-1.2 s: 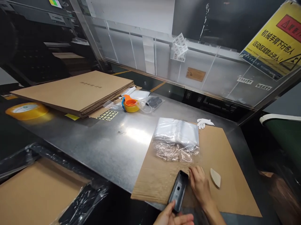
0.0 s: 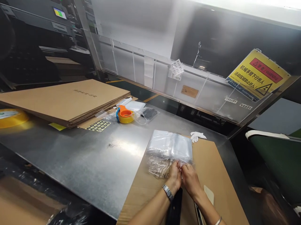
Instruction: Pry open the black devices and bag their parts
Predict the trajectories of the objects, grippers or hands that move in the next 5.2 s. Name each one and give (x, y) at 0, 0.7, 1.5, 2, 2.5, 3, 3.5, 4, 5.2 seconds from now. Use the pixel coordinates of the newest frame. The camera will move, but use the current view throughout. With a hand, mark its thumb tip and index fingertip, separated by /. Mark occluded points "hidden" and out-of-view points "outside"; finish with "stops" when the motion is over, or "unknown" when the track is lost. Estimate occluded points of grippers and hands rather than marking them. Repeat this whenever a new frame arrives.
small clear plastic bag: (182, 166) (186, 166) (183, 168) (185, 168) (182, 171) (181, 172) (177, 172) (175, 176) (175, 194)
left hand: (177, 158)/(181, 158) (181, 155)/(183, 154) (179, 162)/(182, 161) (179, 153)/(183, 152) (175, 164)/(177, 165) (165, 169)/(168, 163) (165, 160)/(164, 159) (162, 173)/(157, 166) (175, 193)/(174, 201)
right hand: (183, 168)/(180, 171) (192, 170)/(188, 168) (187, 174)/(185, 170) (192, 179)/(190, 179) (189, 180)/(187, 182) (187, 180)/(188, 186) (180, 180)/(181, 187) (183, 185)/(181, 189) (178, 197)/(179, 202)

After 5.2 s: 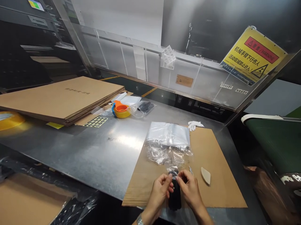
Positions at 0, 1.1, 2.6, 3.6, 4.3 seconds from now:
black plastic shell: (175, 193) (175, 193) (177, 205) (163, 193) (150, 192)
small clear plastic bag: (173, 175) (168, 175) (168, 180) (166, 191) (152, 192)
left hand: (173, 174)/(172, 180) (166, 181)/(170, 175) (166, 191)/(169, 191) (162, 195)/(167, 194) (145, 194)/(155, 207)
right hand: (176, 177)/(177, 181) (174, 180)/(169, 183) (182, 210)/(180, 220) (176, 190)/(172, 194) (151, 205)/(144, 208)

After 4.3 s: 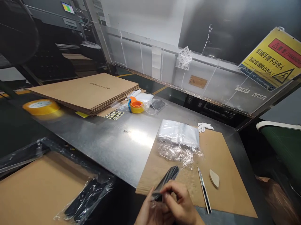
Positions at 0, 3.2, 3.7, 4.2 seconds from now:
black plastic shell: hidden outside outside (189, 185)
right hand: (165, 196)/(159, 197) (203, 159)/(201, 154) outside (199, 186)/(196, 179)

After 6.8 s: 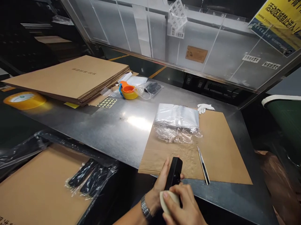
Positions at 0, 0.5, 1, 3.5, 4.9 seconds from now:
black plastic shell: (173, 179) (168, 178) (170, 179) (153, 167) (159, 169)
utility knife: (203, 165) (203, 165) (203, 165) (173, 200) (185, 193)
beige wedge-shaped pad: (169, 201) (177, 197) (213, 161) stops
left hand: (170, 158)/(183, 165) (168, 162)/(172, 168) (174, 171)/(177, 163) (137, 161)/(143, 147) (148, 155)/(156, 146)
right hand: (173, 205)/(167, 190) (180, 199)/(175, 195) (208, 161)/(210, 156) (177, 206)/(172, 192) (187, 198)/(184, 184)

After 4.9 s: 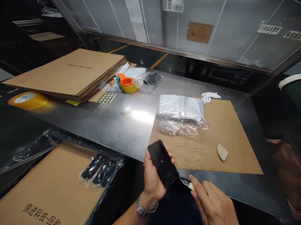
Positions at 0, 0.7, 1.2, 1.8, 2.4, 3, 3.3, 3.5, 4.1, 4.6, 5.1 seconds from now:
black plastic shell: (163, 164) (164, 165) (166, 164) (167, 165) (173, 164) (186, 180) (190, 192) (190, 196) (187, 178) (189, 192) (181, 174)
utility knife: (192, 187) (190, 187) (194, 185) (191, 186) (201, 184) (191, 187) (204, 171) (208, 171) (200, 180) (217, 164) (209, 151)
left hand: (151, 149)/(159, 139) (151, 151)/(157, 140) (154, 150)/(161, 141) (157, 151)/(162, 141) (165, 148)/(177, 150) (180, 157)/(191, 174) (185, 165)/(199, 187) (187, 168)/(200, 197) (178, 158)/(187, 160) (184, 166)/(195, 182) (172, 158)/(186, 167)
right hand: (195, 192)/(191, 177) (193, 193)/(190, 178) (198, 190)/(193, 180) (194, 190)/(195, 196) (189, 190)/(189, 195) (179, 187)/(190, 192) (190, 171)/(189, 162) (193, 169)/(190, 173) (187, 189)/(188, 178) (201, 155)/(200, 163) (206, 157)/(203, 155)

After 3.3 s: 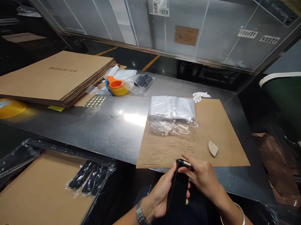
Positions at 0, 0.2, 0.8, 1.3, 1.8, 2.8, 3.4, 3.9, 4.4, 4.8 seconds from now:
black plastic shell: (178, 187) (179, 192) (175, 174) (178, 188) (170, 172) (172, 149) stops
utility knife: (189, 165) (193, 165) (188, 174) (204, 157) (196, 146) hidden hidden (201, 149) stops
small clear plastic bag: hidden hidden hidden hidden hidden (174, 128) (173, 126) (185, 147) (180, 164) (174, 163)
left hand: (177, 163)/(190, 183) (178, 166)/(191, 192) (169, 157)/(178, 159) (175, 164)/(186, 179) (164, 157)/(177, 165) (172, 144)/(165, 134) (170, 132)/(171, 127) (160, 140)/(160, 137) (184, 156)/(187, 153) (179, 147)/(183, 154)
right hand: (180, 168)/(180, 160) (183, 165)/(181, 170) (179, 186)/(180, 176) (191, 152)/(192, 160) (197, 154)/(194, 152) (175, 129)/(175, 127) (177, 126)/(178, 131) (183, 139)/(186, 143) (182, 147)/(187, 156) (186, 152)/(184, 156)

